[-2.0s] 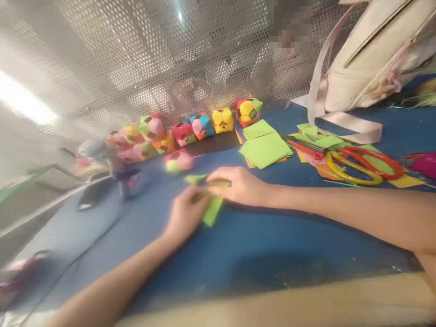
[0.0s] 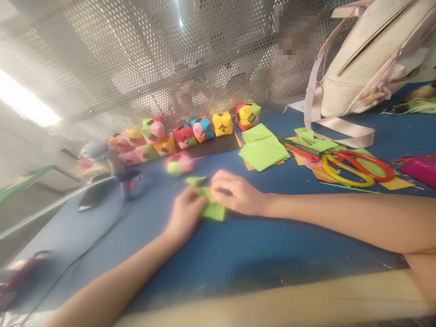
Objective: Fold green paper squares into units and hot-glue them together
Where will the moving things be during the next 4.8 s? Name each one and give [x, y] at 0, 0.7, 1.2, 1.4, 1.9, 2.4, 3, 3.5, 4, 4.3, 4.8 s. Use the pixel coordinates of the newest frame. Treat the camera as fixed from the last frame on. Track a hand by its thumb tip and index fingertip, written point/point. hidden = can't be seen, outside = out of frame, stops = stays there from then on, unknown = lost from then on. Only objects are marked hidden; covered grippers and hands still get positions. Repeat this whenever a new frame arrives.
green paper folded into a unit: [213, 205] [210, 203] [217, 214] [216, 213] [214, 210] [216, 214] [212, 212] [216, 210] [214, 207] [215, 218] [213, 201]
left hand: [207, 198]/[206, 199] [210, 199]/[212, 194] [215, 204]/[218, 202] [211, 193]/[217, 200] [211, 194]/[216, 201] [212, 196]/[217, 204] [211, 197]/[214, 200] [212, 199]/[218, 200] [207, 202]/[220, 194] [211, 202]/[216, 202] [205, 193]/[206, 194]
right hand: [216, 194]/[216, 199] [212, 178]/[212, 187] [218, 192]/[212, 196] [217, 190]/[214, 194] [215, 189]/[213, 194] [214, 190]/[212, 196] [208, 193]/[208, 193] [211, 191]/[214, 195] [213, 190]/[215, 193] [210, 199]/[213, 201] [212, 187]/[220, 185]

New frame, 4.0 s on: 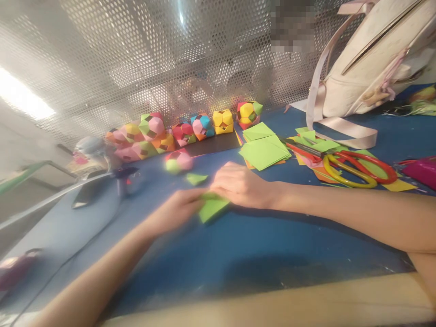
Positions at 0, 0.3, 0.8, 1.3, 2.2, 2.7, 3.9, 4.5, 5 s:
green paper folded into a unit: [213, 206] [214, 218] [212, 201] [212, 202] [215, 206] [216, 205] [216, 208] [217, 210] [217, 200]
left hand: [206, 202]/[219, 193] [210, 201]/[215, 201] [204, 192]/[205, 193] [205, 194]/[206, 194] [206, 196]/[207, 195] [209, 195]/[208, 196] [210, 195]/[210, 197] [209, 197]/[209, 199] [204, 192]/[203, 192]
right hand: [213, 189]/[214, 193] [209, 198]/[212, 201] [211, 186]/[219, 184] [219, 191]/[215, 196] [208, 191]/[210, 193] [210, 191]/[212, 193] [208, 193]/[209, 190] [207, 196]/[208, 191] [209, 188]/[216, 195]

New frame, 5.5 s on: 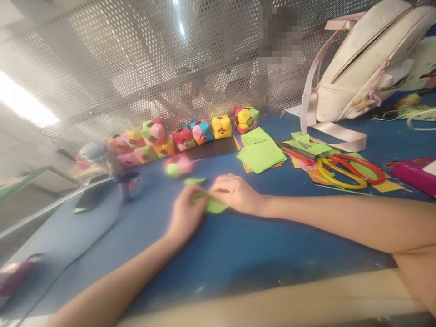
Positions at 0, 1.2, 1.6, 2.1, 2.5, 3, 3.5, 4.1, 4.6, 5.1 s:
green paper folded into a unit: [215, 203] [212, 201] [210, 196] [211, 196] [212, 199] [208, 196] [208, 194] [210, 196] [211, 194] [211, 199]
right hand: [209, 194]/[211, 200] [219, 194]/[219, 201] [217, 189]/[223, 191] [210, 182]/[212, 186] [210, 191]/[210, 194] [205, 200]/[207, 194] [208, 200]/[205, 191] [216, 192]/[221, 191] [214, 178]/[212, 185] [210, 192]/[208, 195]

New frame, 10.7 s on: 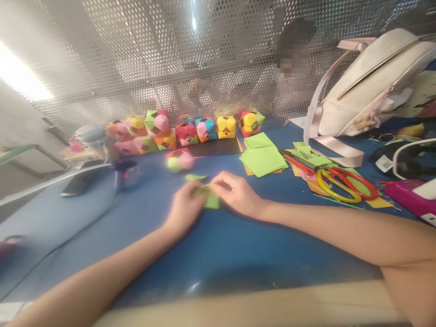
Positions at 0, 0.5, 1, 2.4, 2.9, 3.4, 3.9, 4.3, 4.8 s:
green paper folded into a unit: [211, 198] [210, 196] [217, 185] [216, 186] [216, 184] [202, 186] [196, 178] [197, 177] [197, 174]
small folded green paper unit: [196, 177] [196, 177] [197, 178] [192, 175] [199, 168] stops
green paper square: [263, 161] [263, 161] [263, 161] [263, 161] [263, 161] [263, 161] [270, 154] [270, 153] [267, 159]
left hand: [206, 194]/[206, 193] [205, 193]/[204, 191] [191, 177]/[192, 174] [187, 173]/[186, 171] [204, 180]/[205, 175] [195, 185]/[200, 181] [187, 175]/[188, 168] [197, 185]/[198, 180] [204, 194]/[210, 191]
right hand: [214, 186]/[214, 191] [213, 195]/[223, 199] [221, 183]/[230, 186] [219, 184]/[230, 186] [218, 181]/[227, 185] [232, 164]/[238, 159] [252, 167]/[248, 167] [250, 169]/[248, 167] [261, 145]/[257, 146]

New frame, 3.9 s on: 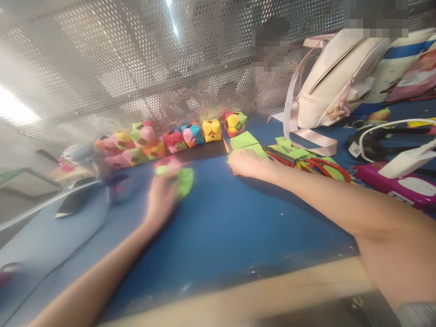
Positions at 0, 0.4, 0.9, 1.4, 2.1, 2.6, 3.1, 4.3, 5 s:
green paper square: [252, 153] [252, 153] [249, 159] [228, 162] [212, 191] [227, 205] [229, 203] [223, 217] [221, 220]
left hand: [176, 183]/[176, 176] [185, 191]/[186, 187] [193, 199]/[198, 196] [193, 191]/[197, 186] [193, 189]/[194, 187] [203, 197]/[197, 204] unknown
right hand: [238, 168]/[235, 167] [237, 169]/[235, 167] [243, 146]/[241, 147] [216, 138]/[226, 143] [211, 179]/[221, 181] [220, 192]/[227, 193] [221, 190]/[229, 192] [236, 217]/[248, 227] [241, 227]/[255, 238]

